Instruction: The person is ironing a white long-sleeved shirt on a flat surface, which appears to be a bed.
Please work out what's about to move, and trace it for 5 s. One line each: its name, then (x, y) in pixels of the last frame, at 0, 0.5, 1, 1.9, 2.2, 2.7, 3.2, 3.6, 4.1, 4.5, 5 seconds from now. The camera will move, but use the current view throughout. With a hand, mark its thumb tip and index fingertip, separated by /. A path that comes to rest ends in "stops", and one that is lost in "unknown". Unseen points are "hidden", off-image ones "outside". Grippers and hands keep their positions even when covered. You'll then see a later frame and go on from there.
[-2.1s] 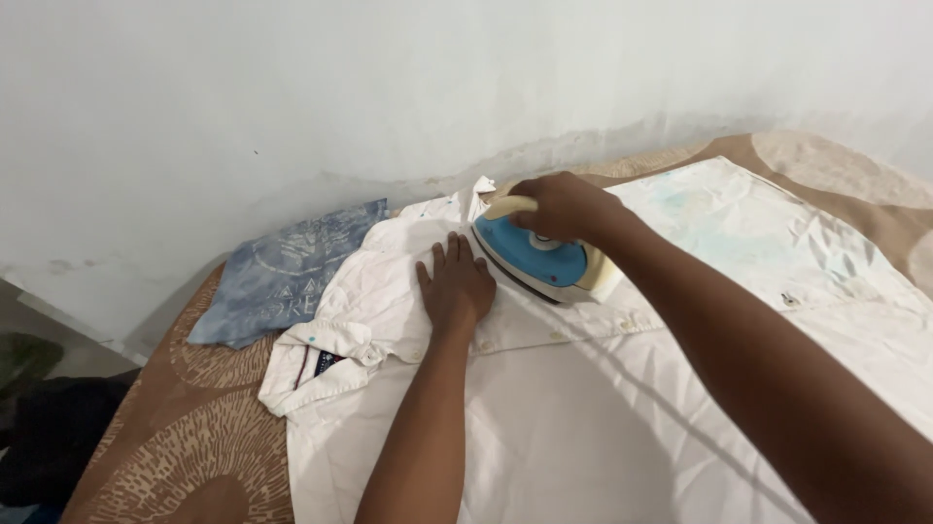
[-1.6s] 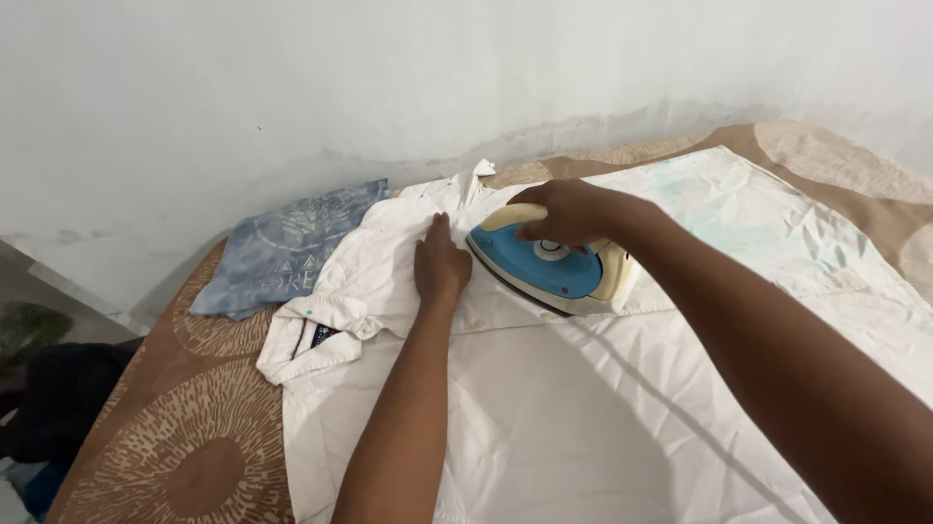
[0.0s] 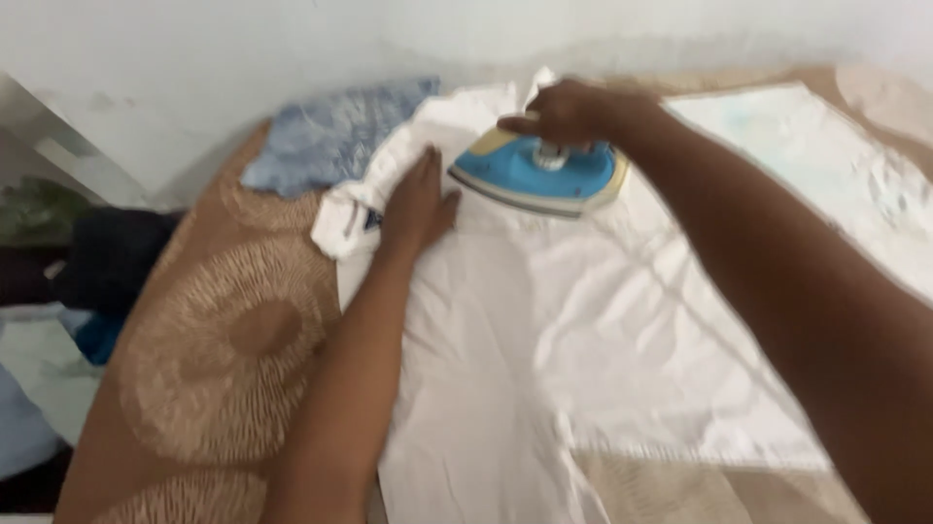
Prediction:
blue and cream clothes iron: (539, 170) (668, 184) (660, 171) (664, 250) (647, 278) (637, 313) (613, 309) (581, 309) (551, 305) (572, 297) (648, 282)
left hand: (456, 194)/(432, 149) (445, 200)/(439, 192) (495, 221)/(479, 189) (496, 224)/(482, 206) (493, 241)/(486, 226) (500, 275)/(487, 243) (508, 279)/(503, 244) (492, 270)/(492, 239) (479, 270)/(474, 233) (475, 276)/(477, 232) (513, 270)/(490, 226)
right hand: (503, 119)/(536, 121) (647, 152)/(683, 115) (637, 153)/(675, 127) (631, 228)/(681, 203) (614, 258)/(666, 239) (600, 293)/(652, 273) (592, 280)/(645, 271) (557, 289)/(608, 270) (531, 281)/(575, 270) (569, 266)/(605, 253) (626, 245)/(670, 231)

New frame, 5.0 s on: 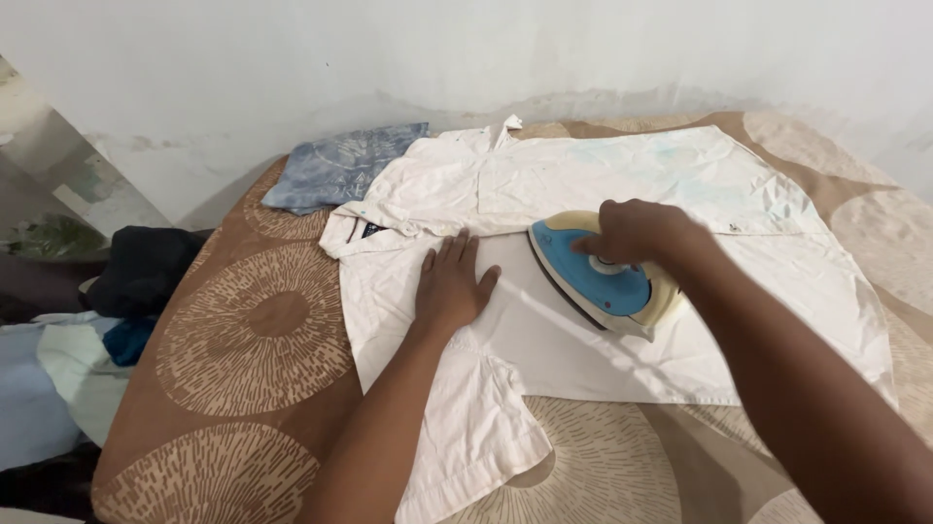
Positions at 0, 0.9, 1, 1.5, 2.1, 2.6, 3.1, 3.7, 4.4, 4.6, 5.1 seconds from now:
blue and cream clothes iron: (599, 274) (717, 303) (738, 311) (774, 309) (823, 318) (825, 290) (890, 306) (907, 265) (756, 205) (834, 221) (827, 202)
left hand: (494, 270)/(474, 236) (495, 272)/(473, 237) (495, 272)/(473, 237) (494, 271)/(473, 238) (489, 275)/(470, 242) (487, 273)/(469, 241) (487, 272)/(470, 239) (485, 273)/(467, 241) (480, 271)/(463, 240) (483, 265)/(466, 234) (497, 228)/(487, 199)
right hand: (580, 243)/(615, 233) (699, 268)/(694, 225) (720, 274)/(718, 229) (764, 268)/(765, 226) (823, 282)/(830, 238) (835, 253)/(845, 212) (881, 256)/(911, 229) (906, 221)/outside (749, 164)/(756, 141) (828, 177)/(841, 155) (798, 168)/(819, 139)

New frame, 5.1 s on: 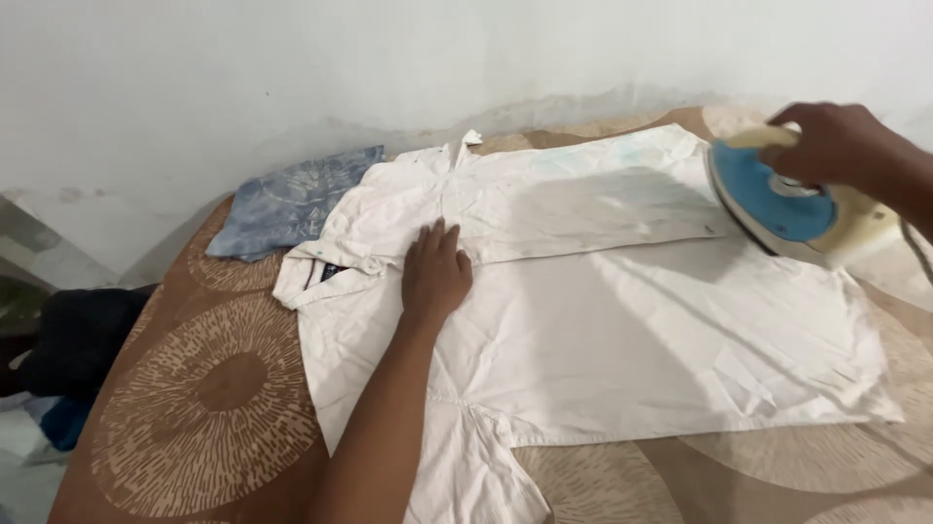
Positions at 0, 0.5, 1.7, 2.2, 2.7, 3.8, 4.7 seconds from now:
blue and cream clothes iron: (790, 196) (522, 174) (613, 175) (579, 162) (713, 180) (754, 186) (691, 151)
left hand: (462, 256)/(449, 227) (470, 247)/(449, 221) (551, 206)/(526, 174) (567, 211)/(532, 177) (575, 219)/(567, 189) (563, 213)/(553, 187) (554, 211)/(541, 185)
right hand: (757, 165)/(774, 133) (495, 145)/(517, 136) (593, 149)/(613, 137) (553, 137)/(575, 131) (683, 149)/(709, 149) (722, 156)/(763, 159) (668, 122)/(702, 121)

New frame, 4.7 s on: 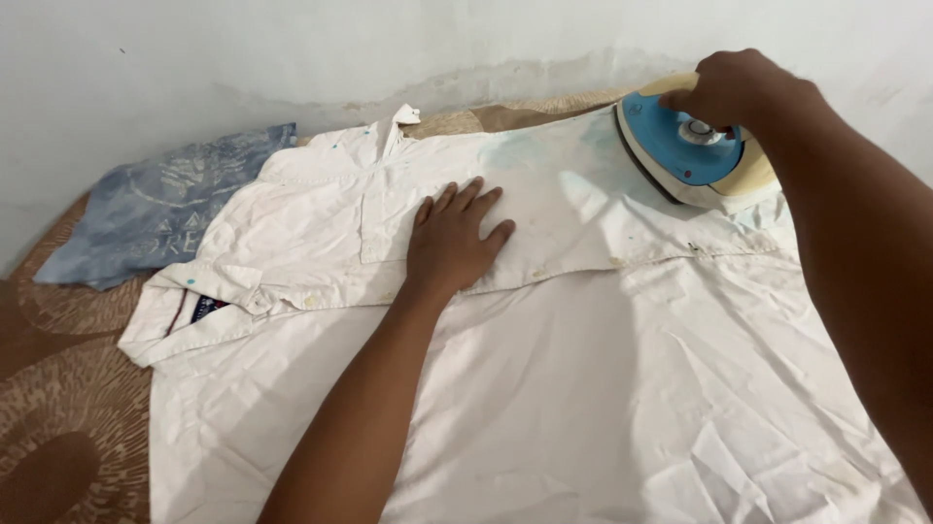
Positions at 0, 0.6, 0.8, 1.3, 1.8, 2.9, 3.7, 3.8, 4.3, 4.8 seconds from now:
blue and cream clothes iron: (688, 144) (804, 211) (801, 210) (649, 208) (571, 308) (792, 381) (927, 346) outside (755, 239) (902, 280)
left hand: (511, 227)/(495, 189) (407, 259)/(400, 220) (399, 264)/(390, 226) (384, 255)/(374, 241) (379, 253)/(371, 241) (386, 257)/(380, 235) (383, 260)/(380, 238) (383, 262)/(379, 240) (383, 256)/(381, 235) (378, 265)/(377, 246)
right hand: (662, 105)/(704, 103) (776, 165)/(831, 167) (771, 161)/(824, 155) (619, 152)/(655, 158) (549, 251)/(564, 223) (784, 319)/(814, 276) (920, 274)/outside outside (739, 193)/(762, 156) (889, 216)/(911, 202)

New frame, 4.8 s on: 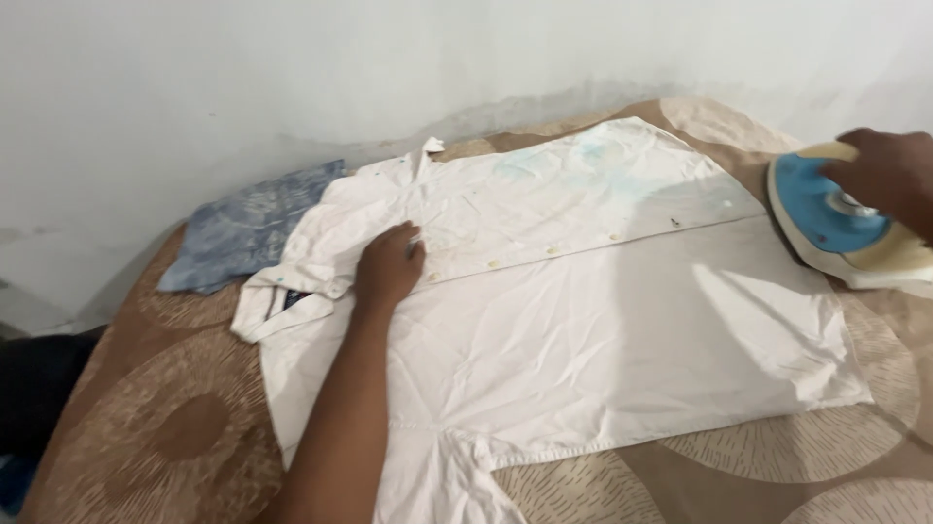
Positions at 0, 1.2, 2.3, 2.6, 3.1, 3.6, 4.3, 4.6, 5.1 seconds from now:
blue and cream clothes iron: (837, 217) (352, 208) (463, 206) (432, 200) (528, 185) (428, 220) (453, 210) stops
left hand: (417, 243)/(414, 229) (355, 258)/(320, 241) (417, 266)/(418, 241) (415, 266)/(413, 246) (414, 266)/(411, 249) (398, 258)/(358, 211) (403, 264)/(373, 219) stops
right hand: (817, 167)/(835, 156) (310, 182)/(345, 176) (423, 184)/(450, 165) (393, 185)/(416, 166) (492, 161)/(513, 144) (397, 174)/(423, 189) (716, 202)/(727, 184) (691, 183)/(700, 160) (432, 204)/(460, 180)

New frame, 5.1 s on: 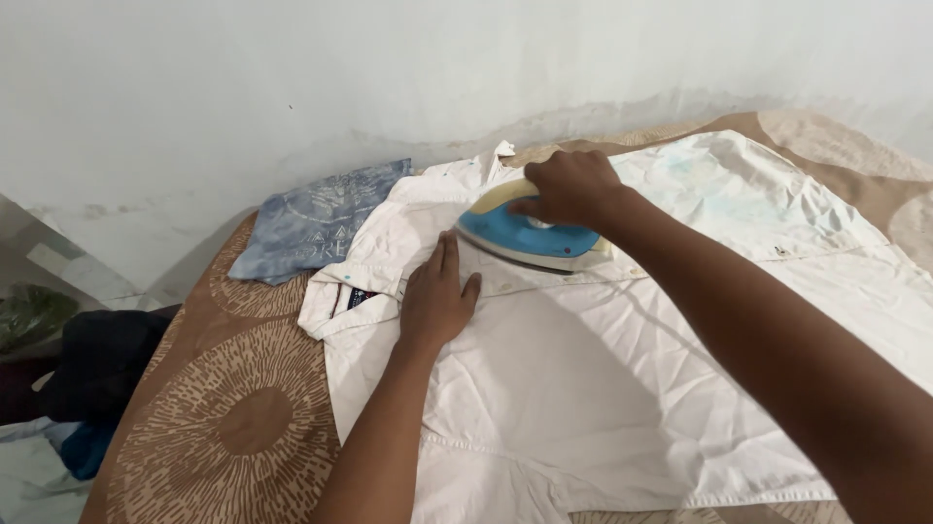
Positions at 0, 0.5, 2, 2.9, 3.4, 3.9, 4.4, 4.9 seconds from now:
blue and cream clothes iron: (531, 230) (737, 186) (563, 221) (485, 226) (632, 200) (508, 203) (519, 209) (560, 226)
left hand: (476, 277)/(449, 232) (472, 273)/(472, 247) (470, 269)/(453, 238) (470, 273)/(466, 269) (474, 274)/(479, 258) (470, 272)/(476, 255) (472, 270)/(479, 258) (474, 266)/(474, 267)
right hand: (513, 215)/(543, 192) (730, 156)/(770, 168) (527, 182)/(563, 185) (446, 199)/(488, 195) (598, 164)/(626, 157) (475, 160)/(518, 171) (481, 166)/(527, 180) (519, 194)/(563, 201)

